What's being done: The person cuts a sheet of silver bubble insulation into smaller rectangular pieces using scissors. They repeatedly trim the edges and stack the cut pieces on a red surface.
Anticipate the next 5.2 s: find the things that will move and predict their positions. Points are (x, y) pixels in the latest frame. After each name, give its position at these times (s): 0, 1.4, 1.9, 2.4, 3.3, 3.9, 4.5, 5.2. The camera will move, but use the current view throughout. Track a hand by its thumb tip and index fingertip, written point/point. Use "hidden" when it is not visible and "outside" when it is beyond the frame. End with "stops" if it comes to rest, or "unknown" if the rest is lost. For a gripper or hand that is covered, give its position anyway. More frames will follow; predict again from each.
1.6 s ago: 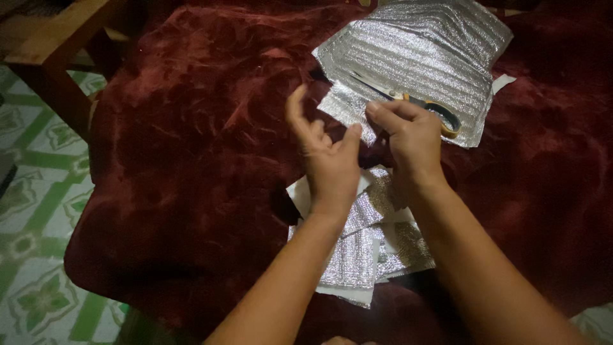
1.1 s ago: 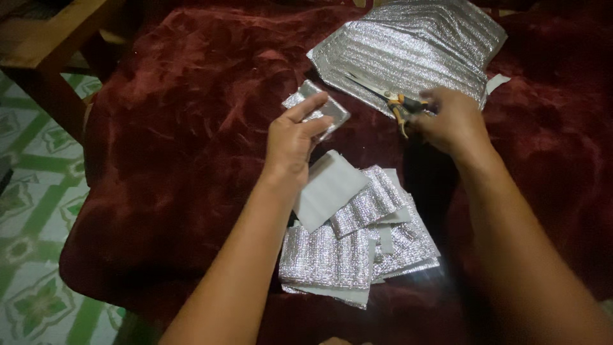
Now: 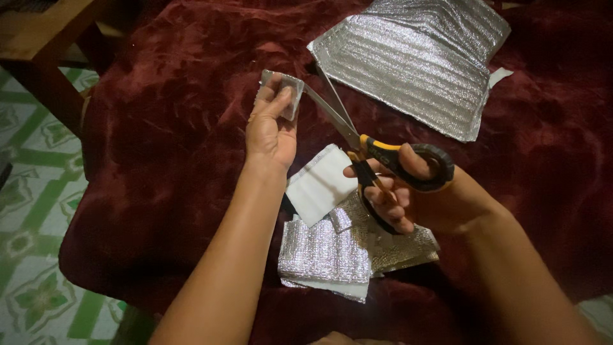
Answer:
black and yellow scissors: (369, 149) (370, 144) (371, 145) (367, 139) (370, 122) (370, 140) stops
small folded silver insulation piece: (283, 96) (321, 101) (328, 114) (327, 127) (314, 146) (327, 127) (330, 126) (338, 134)
left hand: (288, 94)/(278, 76) (336, 112)/(333, 88) (344, 130)/(345, 108) (342, 148)/(345, 126) (311, 135)/(299, 128) (314, 126)/(307, 112) (321, 130)/(314, 107) (336, 130)/(330, 129)
right hand: (413, 144)/(352, 173) (412, 134)/(352, 160) (408, 136)/(354, 159) (400, 132)/(363, 154) (376, 147)/(385, 116) (349, 131)/(344, 108) (345, 133)/(346, 111) (348, 104)/(342, 107)

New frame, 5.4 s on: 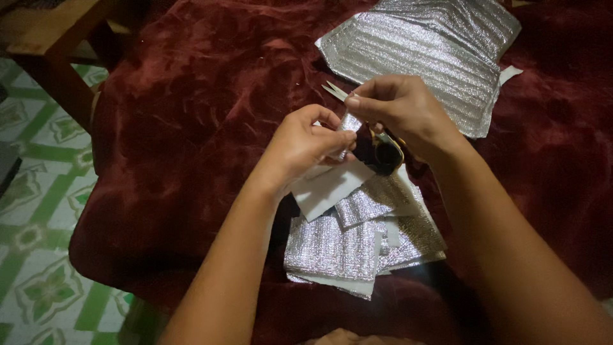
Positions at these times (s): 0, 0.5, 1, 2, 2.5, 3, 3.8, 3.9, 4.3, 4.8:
black and yellow scissors: (378, 134) (378, 134) (378, 134) (378, 134) (378, 134) (378, 134) (378, 134) (378, 134) (377, 126) (379, 121)
small folded silver insulation piece: (346, 132) (347, 132) (351, 124) (345, 106) (351, 107) (350, 114) (347, 115) (334, 109) (318, 107) (317, 115)
left hand: (350, 132)/(342, 127) (347, 133)/(342, 128) (340, 117)/(356, 120) (339, 118)/(340, 107) (341, 121)/(343, 102) (343, 128)/(358, 115) (346, 134)/(349, 106) (339, 130)/(340, 99) (323, 125)/(319, 93) (323, 131)/(318, 103)
right hand: (352, 102)/(350, 105) (353, 100)/(350, 101) (367, 84)/(361, 88) (361, 100)/(352, 103) (367, 87)/(362, 89) (362, 88)/(362, 93) (368, 89)/(363, 99) (374, 110)/(376, 109) (385, 157)/(385, 123) (388, 143)/(393, 118)

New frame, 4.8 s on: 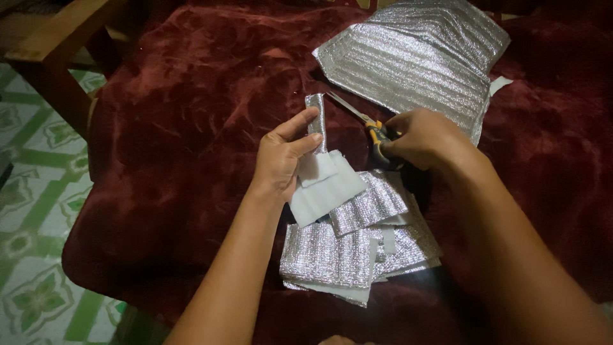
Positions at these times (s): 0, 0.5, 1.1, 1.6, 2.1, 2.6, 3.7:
black and yellow scissors: (375, 129) (379, 124) (368, 133) (360, 154) (355, 152) stops
small folded silver insulation piece: (316, 123) (315, 123) (312, 111) (309, 102) (310, 104) (309, 105) (315, 106)
left hand: (321, 138)/(317, 111) (320, 138)/(315, 110) (316, 130)/(309, 98) (313, 122)/(304, 85) (315, 127)/(307, 87) (313, 128)/(305, 88) (310, 127)/(302, 111)
right hand: (385, 150)/(390, 126) (374, 148)/(393, 126) (366, 163)/(379, 140) (362, 189)/(377, 163) (355, 188)/(371, 164) (353, 186)/(366, 166) (353, 192)/(371, 165)

